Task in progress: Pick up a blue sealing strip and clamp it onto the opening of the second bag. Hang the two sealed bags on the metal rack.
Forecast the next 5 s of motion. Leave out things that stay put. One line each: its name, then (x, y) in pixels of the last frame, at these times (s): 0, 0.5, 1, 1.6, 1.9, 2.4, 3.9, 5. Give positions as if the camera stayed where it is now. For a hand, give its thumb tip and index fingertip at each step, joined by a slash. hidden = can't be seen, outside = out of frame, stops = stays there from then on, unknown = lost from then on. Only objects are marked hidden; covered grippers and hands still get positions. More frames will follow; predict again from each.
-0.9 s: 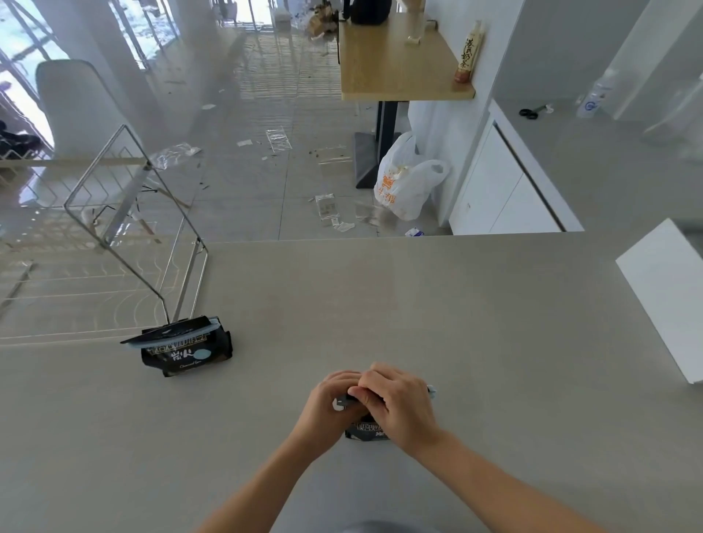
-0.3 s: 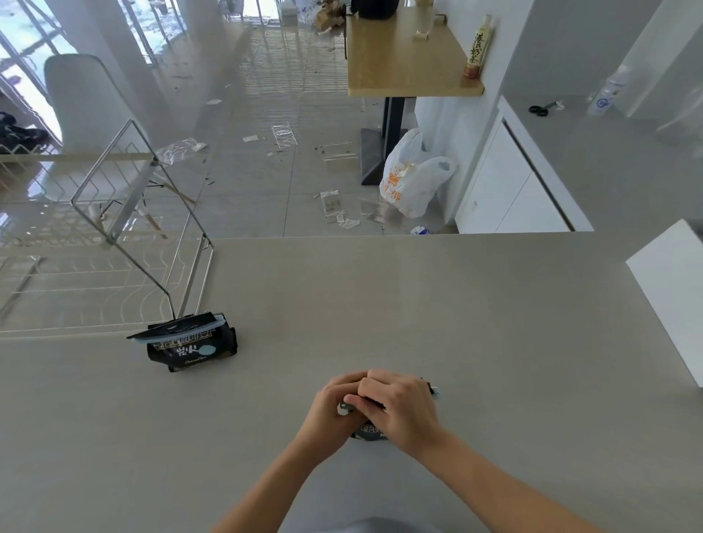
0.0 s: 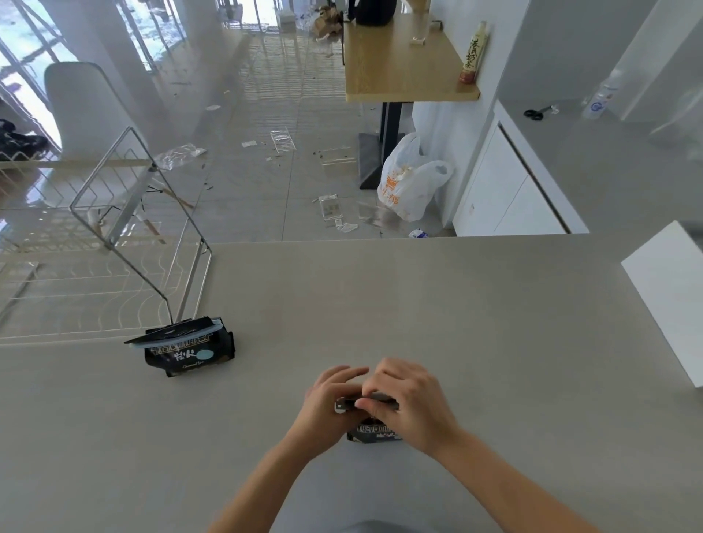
black coffee bag with blue sealing clip: (373, 423) (411, 421) (408, 423) (360, 401) (278, 399) (114, 422) outside outside
black coffee bag with blue sealing clip: (187, 346) (187, 346) (187, 346) (187, 346) (187, 346) (186, 344) outside (65, 188)
left hand: (373, 403)/(384, 389) (427, 404)/(433, 404) (423, 404)/(433, 396) (338, 407)/(333, 383) (263, 395)/(261, 374) (89, 427)/(95, 403) outside outside
right hand: (356, 398)/(371, 395) (422, 410)/(425, 401) (415, 409)/(421, 395) (374, 408)/(388, 375) (293, 398)/(306, 368) (188, 352)/(208, 315) outside outside

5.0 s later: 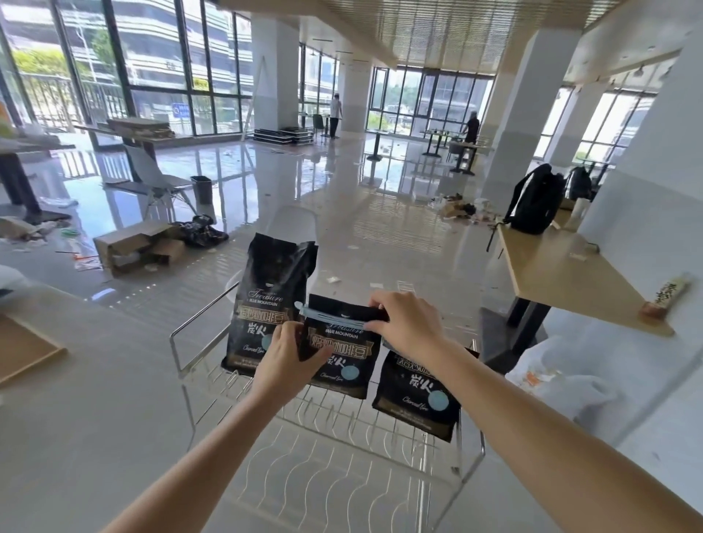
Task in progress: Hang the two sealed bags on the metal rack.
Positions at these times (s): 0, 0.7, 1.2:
black coffee bag with blue sealing clip: (421, 390) (422, 386) (424, 375)
left hand: (332, 346)/(302, 327) (334, 354)/(313, 345) (332, 355)/(312, 354)
right hand: (360, 322)/(369, 309) (399, 363)/(392, 325) (398, 348)/(389, 319)

